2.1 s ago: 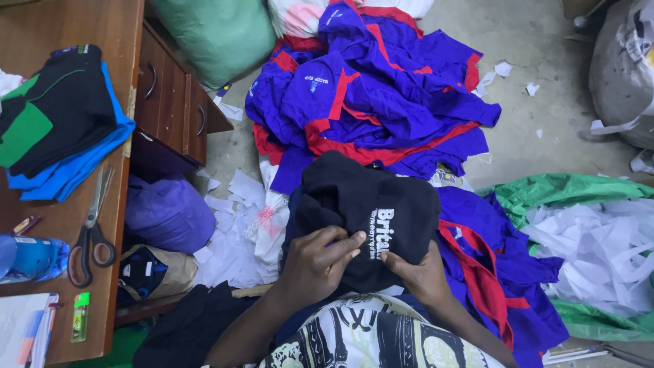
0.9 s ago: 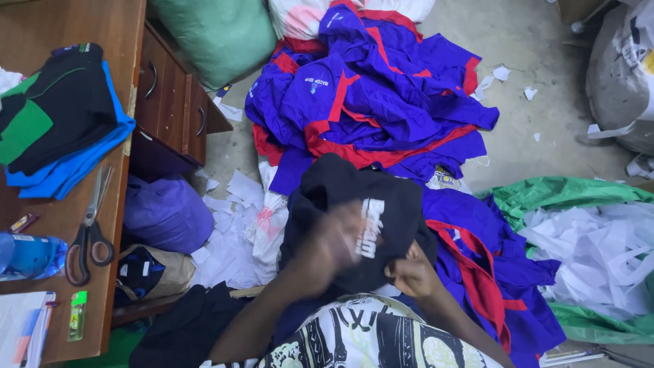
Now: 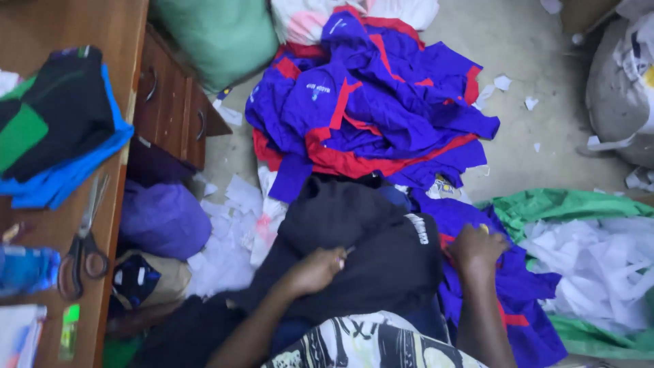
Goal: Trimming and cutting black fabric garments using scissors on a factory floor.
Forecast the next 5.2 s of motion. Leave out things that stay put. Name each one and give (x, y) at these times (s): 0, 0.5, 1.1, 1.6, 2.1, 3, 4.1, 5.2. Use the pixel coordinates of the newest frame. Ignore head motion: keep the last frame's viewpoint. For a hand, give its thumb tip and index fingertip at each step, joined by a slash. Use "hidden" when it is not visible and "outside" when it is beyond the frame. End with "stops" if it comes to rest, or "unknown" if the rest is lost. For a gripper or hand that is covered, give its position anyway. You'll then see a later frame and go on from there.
black shirt with white Britam logo: (358, 245) (371, 169) (358, 168) (363, 171) (340, 242) (340, 242) (340, 242) hidden
black shirt with white Britam logo: hidden (358, 186) (351, 203) (369, 218) (417, 207) (423, 234) (394, 220) (380, 217)
small purple thread snips: (346, 252) (310, 188) hidden hidden (402, 182) hidden hidden (367, 237)
left hand: (340, 263)/(342, 263) (318, 190)/(321, 192) (341, 191)/(342, 197) (355, 226)/(358, 223) (409, 187)/(413, 191) (354, 294)/(359, 303) (346, 292)/(362, 296) (371, 241)/(369, 212)
right hand: (453, 244)/(469, 239) (339, 260)/(340, 241) (347, 248)/(352, 254) (346, 245)/(351, 249) (441, 233)/(416, 234) (505, 255)/(464, 226) (443, 165)/(426, 165) (394, 239)/(391, 224)

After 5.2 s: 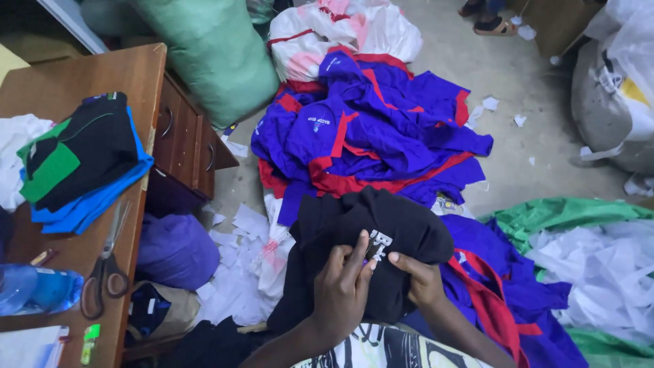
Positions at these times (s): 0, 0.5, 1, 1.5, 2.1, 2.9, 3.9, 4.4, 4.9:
small purple thread snips: (366, 263) (362, 265) (361, 265) (357, 262) (350, 269) (342, 279) (341, 277) stops
left hand: (371, 266)/(365, 236) (369, 265)/(361, 236) (368, 268)/(361, 242) (361, 262)/(357, 241) (358, 264)/(358, 244) (355, 276)/(359, 253) (355, 276)/(359, 253) (355, 272)/(361, 250) (357, 268)/(362, 250)
right hand: (396, 262)/(391, 246) (388, 268)/(386, 242) (386, 268)/(381, 252) (383, 274)/(380, 265) (388, 272)/(385, 262) (404, 262)/(392, 254) (405, 264)/(392, 250) (401, 270)/(392, 248) (401, 269)/(394, 251)

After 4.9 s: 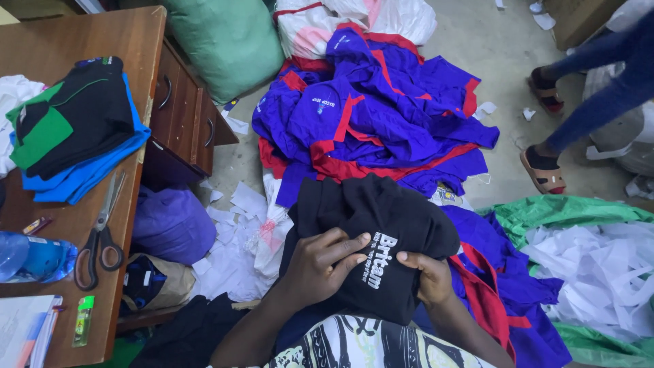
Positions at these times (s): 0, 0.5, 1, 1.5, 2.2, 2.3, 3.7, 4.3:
small purple thread snips: (344, 260) (344, 261) (348, 264) (351, 267) hidden hidden hidden (350, 272)
left hand: (362, 256)/(368, 237) (361, 262)/(366, 241) (363, 255)/(368, 238) (363, 267)/(367, 245) (361, 260)/(366, 247) (361, 262)/(365, 247) (363, 263)/(367, 249) (361, 274)/(367, 253)
right hand: (404, 258)/(398, 239) (404, 262)/(398, 239) (403, 264)/(398, 237) (410, 256)/(401, 250) (408, 260)/(402, 252) (408, 258)/(401, 247) (411, 249)/(404, 242) (415, 240)/(398, 240)

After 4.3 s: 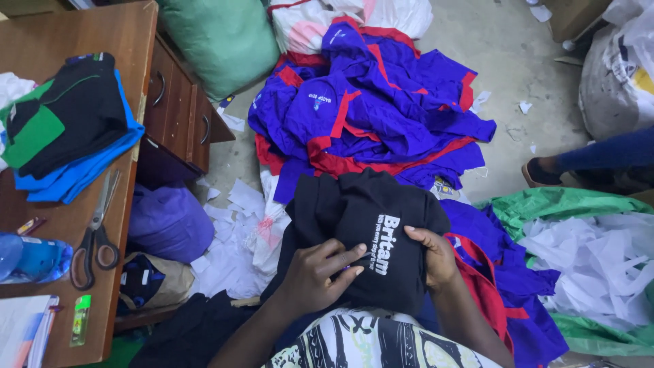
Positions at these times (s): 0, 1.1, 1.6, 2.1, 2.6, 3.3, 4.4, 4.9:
small purple thread snips: (346, 267) (349, 272) (353, 269) (348, 268) (350, 266) (349, 238) (350, 262) (348, 262)
left hand: (358, 268)/(363, 248) (362, 272)/(367, 249) (365, 269)/(369, 249) (365, 269)/(366, 247) (362, 264)/(365, 245) (364, 234)/(358, 215) (364, 262)/(366, 239) (364, 261)/(369, 241)
right hand: (412, 233)/(395, 234) (414, 226)/(394, 227) (414, 226)/(395, 228) (409, 227)/(387, 228) (410, 227)/(389, 228) (371, 255)/(368, 237) (407, 259)/(398, 244) (408, 260)/(399, 246)

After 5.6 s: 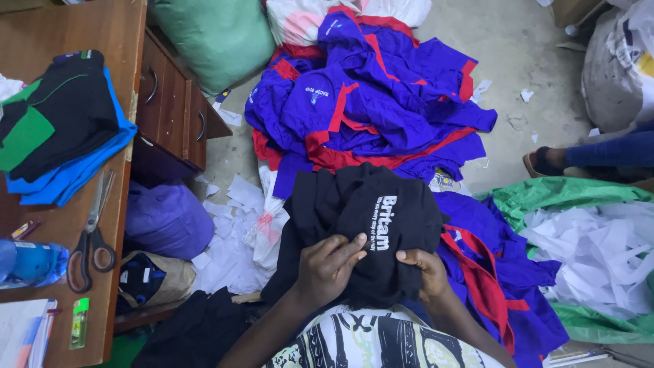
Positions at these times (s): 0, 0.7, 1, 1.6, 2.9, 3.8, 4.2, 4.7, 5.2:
black shirt with white Britam logo: (364, 222) (368, 237) (363, 247) (363, 216) hidden (364, 253) hidden hidden hidden
black shirt with white Britam logo: hidden hidden hidden (335, 207) (376, 193) (336, 188) (355, 214) (359, 225) (352, 217)
small purple thread snips: (358, 263) (368, 266) (314, 216) hidden (303, 206) (281, 206) (313, 248) hidden hidden
left hand: (362, 251)/(363, 236) (371, 274)/(375, 266) (328, 213)/(341, 220) (339, 213)/(341, 202) (318, 210)/(329, 209) (299, 196)/(300, 206) (338, 254)/(345, 255) (339, 210)/(337, 195) (357, 246)/(357, 219)
right hand: (406, 257)/(396, 249) (443, 211)/(453, 211) (350, 242)/(347, 223) (353, 240)/(350, 231) (388, 251)/(396, 252) (388, 179)/(371, 175) (396, 181)/(381, 170) (395, 241)/(395, 208) (391, 239)/(386, 216)

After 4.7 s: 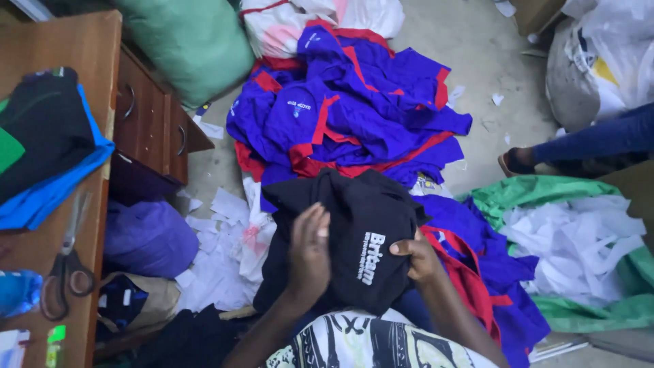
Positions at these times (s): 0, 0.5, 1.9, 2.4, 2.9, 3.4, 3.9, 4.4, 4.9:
small purple thread snips: hidden hidden hidden hidden hidden (323, 259) (328, 267) (323, 248) (339, 257)
left hand: (328, 225)/(325, 209) (350, 263)/(348, 234) (347, 265)/(346, 234) (346, 258)/(343, 234) (344, 261)/(343, 238) (340, 255)/(338, 256) (349, 256)/(341, 264) (342, 243)/(348, 239) (351, 259)/(352, 227)
right hand: (389, 252)/(387, 217) (385, 251)/(378, 226) (378, 256)/(374, 238) (375, 257)/(371, 232) (376, 261)/(375, 235) (391, 233)/(382, 215) (383, 240)/(370, 225) (376, 241)/(365, 226) (376, 251)/(372, 229)

